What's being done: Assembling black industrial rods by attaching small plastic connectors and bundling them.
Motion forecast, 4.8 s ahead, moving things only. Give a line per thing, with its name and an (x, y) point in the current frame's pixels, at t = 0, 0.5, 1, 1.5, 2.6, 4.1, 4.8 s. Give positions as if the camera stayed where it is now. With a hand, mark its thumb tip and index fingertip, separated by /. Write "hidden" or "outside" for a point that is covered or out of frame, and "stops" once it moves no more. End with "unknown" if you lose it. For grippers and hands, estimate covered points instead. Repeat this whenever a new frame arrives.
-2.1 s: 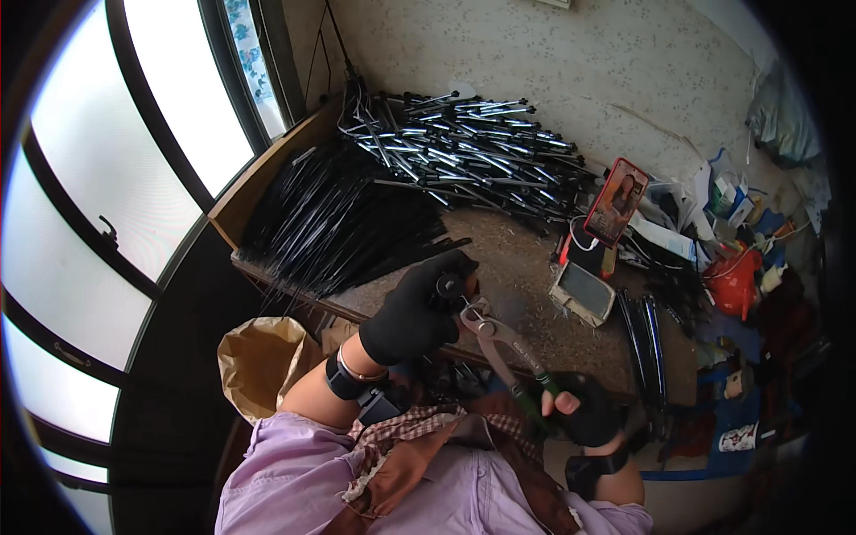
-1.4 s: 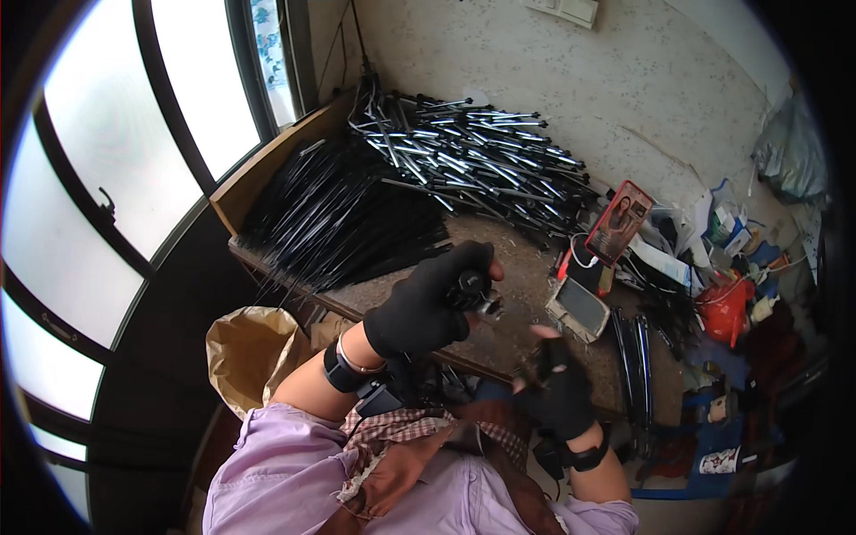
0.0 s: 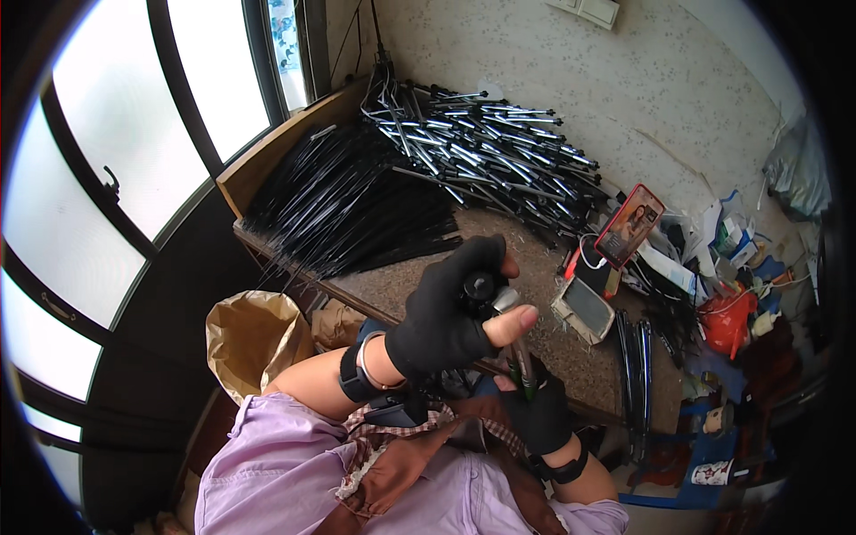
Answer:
green-handled pliers: (519, 353) (564, 349) hidden hidden (600, 380) stops
assembled black umbrella frame: (479, 289) (479, 300) (543, 307) (565, 319) (541, 273) (580, 323) (554, 299)
left hand: (532, 327)/(509, 264) (502, 334)/(522, 280) (447, 297)/(474, 213) (531, 333)/(557, 293) (532, 276)/(528, 244) (556, 330)/(554, 316) (542, 305)/(555, 280)
right hand: (498, 379)/(507, 362) (563, 368)/(580, 361) (595, 314)/(584, 301) (534, 340)/(541, 324) (546, 298)/(560, 288) (567, 336)/(586, 314) (568, 305)/(580, 293)

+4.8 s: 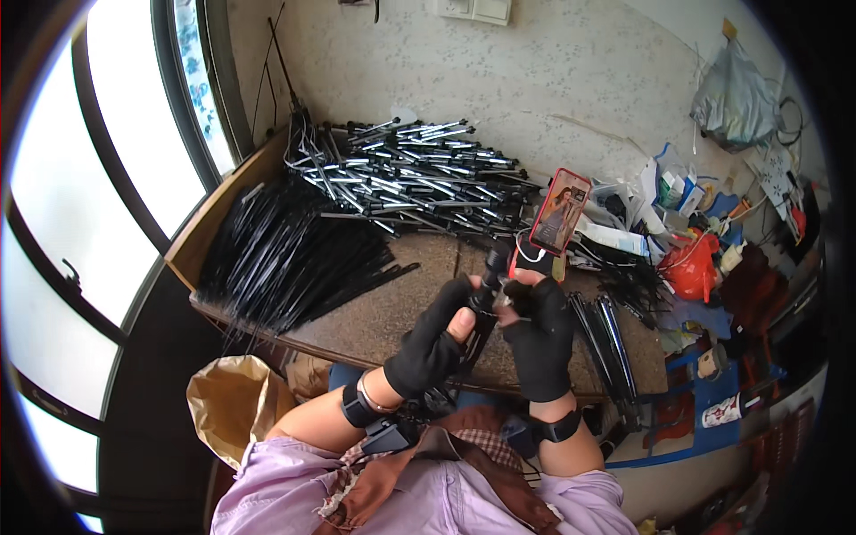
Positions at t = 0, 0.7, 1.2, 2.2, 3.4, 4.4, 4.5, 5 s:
green-handled pliers: (558, 368) (558, 368) (538, 363) (514, 357) (473, 344) (479, 370) (481, 366) (478, 359)
assembled black umbrella frame: (484, 305) (463, 306) (458, 308) (402, 308) (406, 280) (429, 284) (426, 278) (420, 291)
left hand: (471, 314)/(482, 286) (473, 335)/(477, 298) (469, 357)/(485, 309) (420, 335)/(449, 286) (439, 315)/(445, 278) (468, 344)/(453, 289) (471, 339)/(453, 290) (470, 318)/(456, 285)
right hand: (500, 307)/(510, 293) (475, 328)/(479, 317) (470, 335)/(481, 320) (526, 381)/(530, 362) (499, 381)/(500, 345) (473, 406)/(467, 382) (477, 405)/(467, 389) (465, 384)/(471, 373)

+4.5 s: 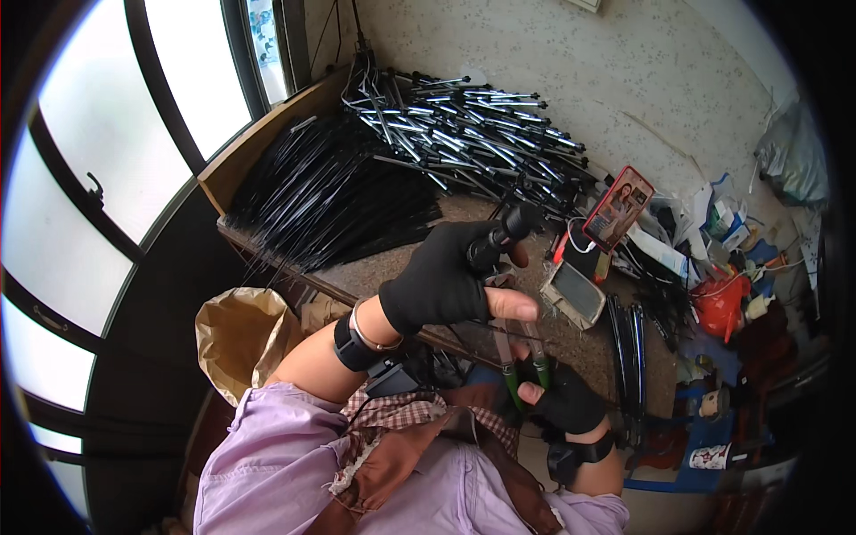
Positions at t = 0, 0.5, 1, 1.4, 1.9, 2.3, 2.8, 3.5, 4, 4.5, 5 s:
green-handled pliers: (520, 350) (516, 342) (540, 328) (554, 339) stops
assembled black umbrella frame: (492, 246) (482, 258) (457, 271) (516, 341) (713, 346) (643, 357) (647, 361) hidden hidden hidden hidden
bundle of black umbrella ribs: hidden hidden hidden hidden (418, 240) (403, 255) (419, 264) (454, 177) (548, 298) (516, 302) (507, 316)
left hand: (527, 321)/(516, 265) (531, 298)/(519, 260) (478, 299)/(490, 265) (540, 382)/(574, 321) (428, 275)/(427, 237) (414, 275)/(402, 232) (390, 285)/(398, 250) (460, 236)/(461, 226) (517, 335)/(538, 302) (461, 382)/(455, 388) (472, 414)/(487, 406)
right hand: (508, 390)/(500, 371) (497, 365)/(505, 355) (540, 349)/(558, 340) (527, 338)/(524, 323) (686, 377)/(703, 373) (639, 378)/(649, 364) (655, 379)/(647, 369) (550, 363)/(551, 340) (534, 295)/(559, 255) (544, 255)/(554, 239) (510, 363)/(493, 374)

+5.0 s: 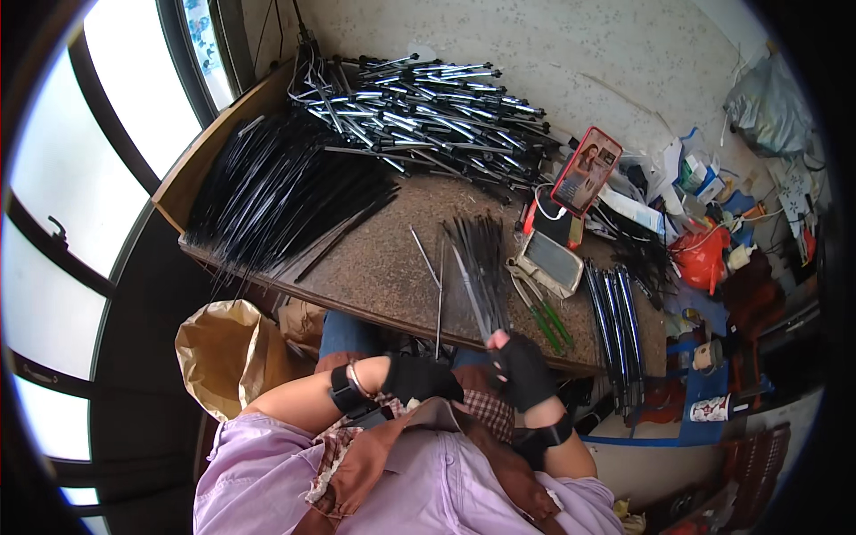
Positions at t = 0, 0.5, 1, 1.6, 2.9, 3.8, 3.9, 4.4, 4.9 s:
bundle of black umbrella ribs: (484, 294) (511, 259) (440, 242) (433, 223) (506, 341) (475, 289) (476, 291) (458, 288) (455, 289)
single black umbrella rib: (440, 294) (468, 236) hidden hidden (373, 255) stops
left hand: (462, 401)/(477, 390) (466, 264)/(468, 270) (398, 157)/(407, 135) (428, 197)/(438, 182) (493, 416)/(506, 414) (473, 306)/(482, 297) (464, 302)/(472, 293) (462, 305)/(472, 294) (482, 305)/(497, 279)
right hand: (494, 343)/(478, 355) (518, 341)/(503, 352) (502, 360)/(502, 351) (508, 331)/(501, 331) (519, 300)/(496, 275) (482, 322)/(486, 321) (480, 322)/(480, 327) (480, 316)/(492, 285) (479, 307)/(479, 242)

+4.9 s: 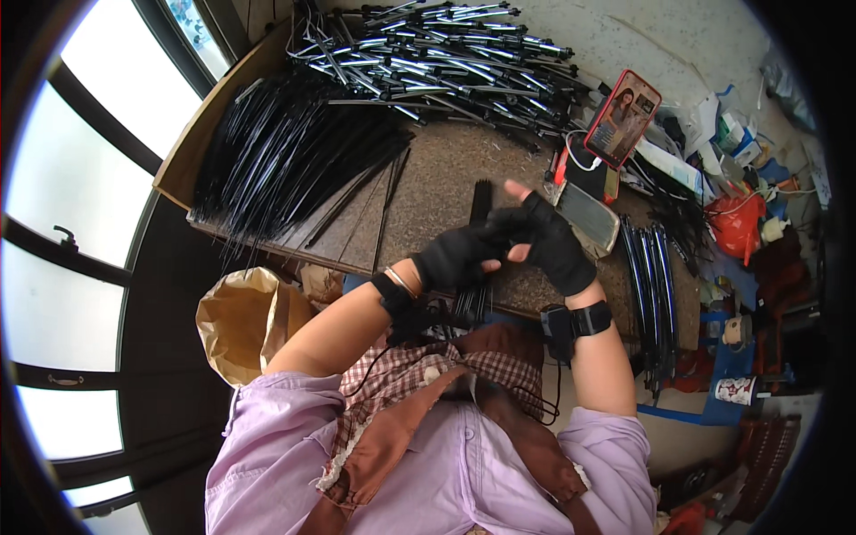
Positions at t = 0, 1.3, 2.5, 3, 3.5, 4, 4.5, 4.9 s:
left hand: (507, 262)/(523, 233) (513, 246)/(518, 243) (509, 250)/(519, 242) (508, 253)/(516, 245) (510, 257)/(518, 249) (508, 259)/(516, 251) (505, 263)/(515, 253) (499, 263)/(507, 254)
right hand: (503, 265)/(501, 192) (587, 224)/(590, 221) (541, 260)/(531, 237) (548, 259)/(535, 237) (547, 257)/(537, 239) (547, 261)/(537, 241) (547, 258)/(529, 236) (529, 255)/(512, 234)

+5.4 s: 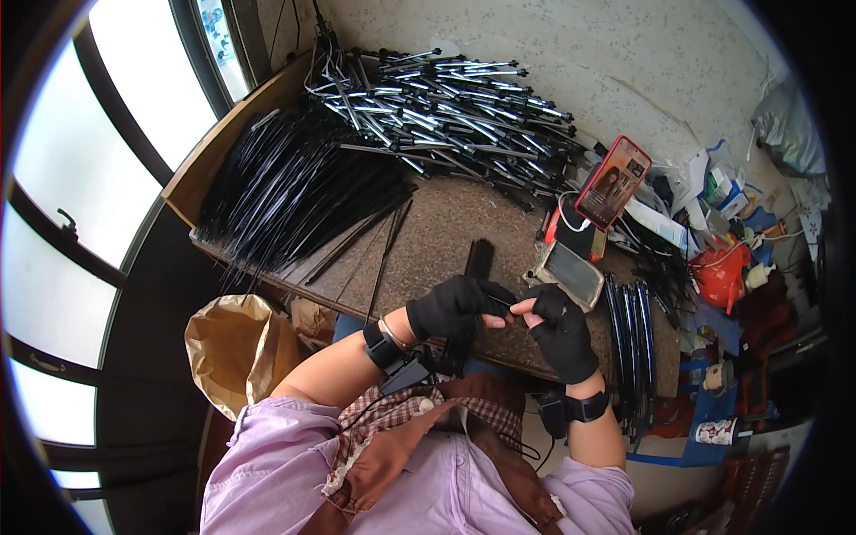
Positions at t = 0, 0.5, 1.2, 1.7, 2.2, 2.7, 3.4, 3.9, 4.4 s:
bundle of black umbrella ribs: (468, 305) (469, 311) (464, 342) (429, 357) (422, 363) (421, 362) (522, 307) (610, 309) (605, 306)
thin metal wire: (500, 301) (472, 315) (448, 415) (397, 404) (359, 434) (359, 424) hidden hidden hidden
chrome umbrella shaft with black ends: hidden hidden hidden hidden hidden hidden hidden (436, 150) (455, 165)
left hand: (500, 324)/(509, 316) (491, 334)/(502, 321) (460, 409)/(487, 393) (449, 383)/(469, 351) (431, 367)/(451, 361) (430, 363)/(453, 358) (500, 328)/(517, 306) (470, 197)/(475, 155) (478, 199)/(492, 181)
right hand: (527, 316)/(518, 306) (501, 318)/(494, 296) (474, 322)/(469, 291) (573, 280)/(580, 281) (491, 338)/(494, 341) (492, 328)/(496, 327) (502, 339)/(498, 304) (628, 303)/(592, 280) (632, 281)/(610, 252)

